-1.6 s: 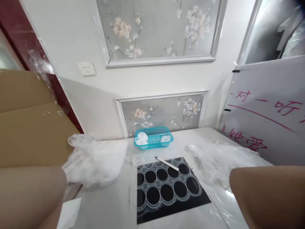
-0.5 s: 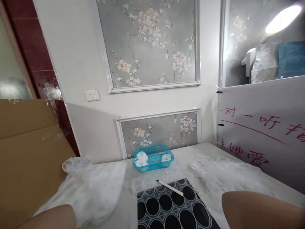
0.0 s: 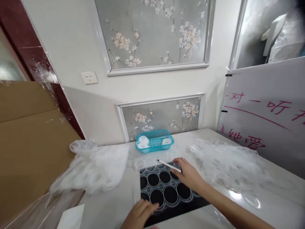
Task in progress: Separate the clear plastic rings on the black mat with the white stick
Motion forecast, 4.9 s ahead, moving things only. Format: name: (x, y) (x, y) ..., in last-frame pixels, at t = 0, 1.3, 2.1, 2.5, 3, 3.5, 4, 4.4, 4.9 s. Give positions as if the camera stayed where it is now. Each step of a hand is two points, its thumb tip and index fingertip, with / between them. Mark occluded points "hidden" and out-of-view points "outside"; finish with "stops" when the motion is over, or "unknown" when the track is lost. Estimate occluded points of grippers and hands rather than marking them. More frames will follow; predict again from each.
white stick: (170, 166) (199, 184) (207, 195) (208, 173) (201, 172) hidden hidden hidden hidden
clear plastic ring sheet: (165, 179) (170, 182) (173, 193) (173, 193) (173, 192) (174, 194) (174, 195) (174, 195) (173, 193)
right hand: (176, 169)/(175, 164) (215, 191)/(217, 197) (220, 186)/(221, 192) (211, 155)/(211, 162) (191, 174)/(191, 169) (188, 168)/(188, 168) (178, 176)/(179, 175) (179, 176)/(181, 176) (173, 171)/(174, 168)

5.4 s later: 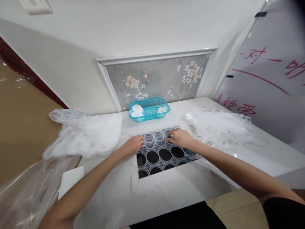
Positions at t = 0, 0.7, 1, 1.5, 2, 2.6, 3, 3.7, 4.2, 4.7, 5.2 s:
white stick: (188, 137) (195, 126) (189, 121) (171, 113) (172, 126) (144, 140) (144, 141) (144, 141) (149, 152) (159, 137) (161, 137)
left hand: (145, 146)/(144, 147) (138, 122)/(138, 123) (139, 129)/(139, 126) (140, 136)/(141, 131) (145, 159)/(144, 151) (148, 165)/(143, 155) (149, 166)/(144, 154) (149, 167)/(144, 155) (150, 168)/(144, 158) (155, 162)/(150, 151) (156, 166)/(151, 154)
right hand: (166, 140)/(169, 136) (176, 124)/(176, 122) (170, 116)/(173, 113) (165, 112)/(166, 117) (164, 127)/(165, 133) (138, 144)/(140, 143) (138, 146)/(140, 145) (138, 146)/(140, 146) (141, 148)/(140, 151) (150, 144)/(151, 147) (151, 144)/(153, 147)

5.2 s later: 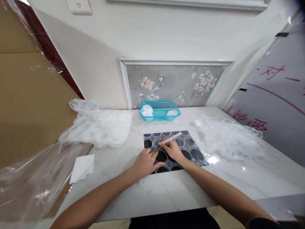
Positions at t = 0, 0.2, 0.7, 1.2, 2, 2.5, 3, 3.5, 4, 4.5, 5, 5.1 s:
white stick: (171, 138) (169, 139) (181, 121) (178, 138) (187, 137) (188, 141) (181, 147) (197, 140) (199, 141) (216, 119) (195, 142) (196, 141)
left hand: (163, 164)/(158, 152) (163, 164)/(157, 151) (163, 158)/(155, 151) (171, 160)/(168, 150) (178, 153)/(170, 150) (184, 160)/(179, 150) (185, 164)/(178, 151) (196, 161)/(190, 148) (196, 164)/(190, 150) stops
right hand: (160, 143)/(161, 146) (159, 143)/(160, 146) (172, 122)/(170, 124) (168, 141)/(168, 144) (183, 135)/(182, 138) (182, 141)/(182, 146) (182, 141)/(178, 141) (192, 140)/(192, 145) (190, 142)/(188, 145) (211, 121)/(212, 121) (190, 141)/(189, 144) (190, 141)/(189, 144)

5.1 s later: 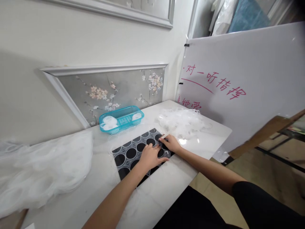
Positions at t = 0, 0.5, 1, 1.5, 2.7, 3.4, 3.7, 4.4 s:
white stick: (163, 137) (164, 136) (177, 107) (157, 140) (147, 137) (150, 143) (145, 156) (151, 119)
left hand: (169, 160)/(161, 149) (169, 157)/(161, 149) (171, 158)/(161, 149) (169, 159)/(154, 152) (153, 166)/(146, 155) (150, 169)/(142, 159) (149, 170)/(142, 159) (150, 172)/(143, 161)
right hand: (159, 138)/(159, 142) (160, 139)/(159, 142) (167, 112)/(166, 114) (152, 143)/(153, 147) (143, 141)/(142, 144) (142, 150)/(141, 152) (143, 156)/(142, 156) (146, 120)/(145, 121)

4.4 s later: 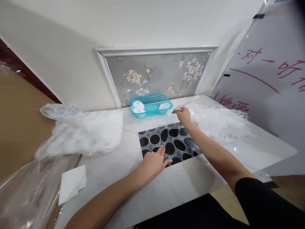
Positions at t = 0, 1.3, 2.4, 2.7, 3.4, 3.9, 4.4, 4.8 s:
white stick: (180, 109) (177, 110) (162, 132) (163, 132) (163, 132) (168, 140) (158, 124) (151, 135)
left hand: (170, 160)/(164, 148) (170, 159)/(164, 146) (171, 160)/(163, 146) (171, 160)/(163, 146) (171, 159)/(161, 145) (172, 158)/(161, 147) (171, 159)/(160, 144) (169, 159)/(153, 148)
right hand: (174, 110)/(173, 111) (167, 116)/(166, 119) (157, 142)/(157, 142) (158, 141)/(157, 141) (158, 142)/(157, 142) (159, 144)/(156, 146) (149, 131)/(148, 132) (148, 142)/(147, 142)

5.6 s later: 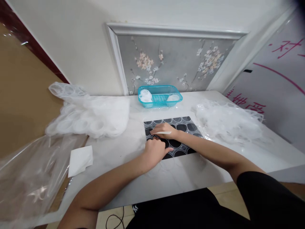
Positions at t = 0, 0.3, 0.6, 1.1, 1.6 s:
white stick: (162, 133) (184, 90) (188, 107) (226, 91) (201, 101)
bunch of separated clear plastic rings: hidden hidden (181, 120) (201, 106) (191, 112)
left hand: (175, 148)/(160, 147) (170, 146)/(156, 147) (177, 123)/(174, 122) (189, 100)/(184, 101) (197, 117)/(189, 124)
right hand: (153, 132)/(151, 133) (166, 94)/(165, 97) (178, 106)/(178, 107) (222, 89)/(216, 91) (188, 97)/(185, 100)

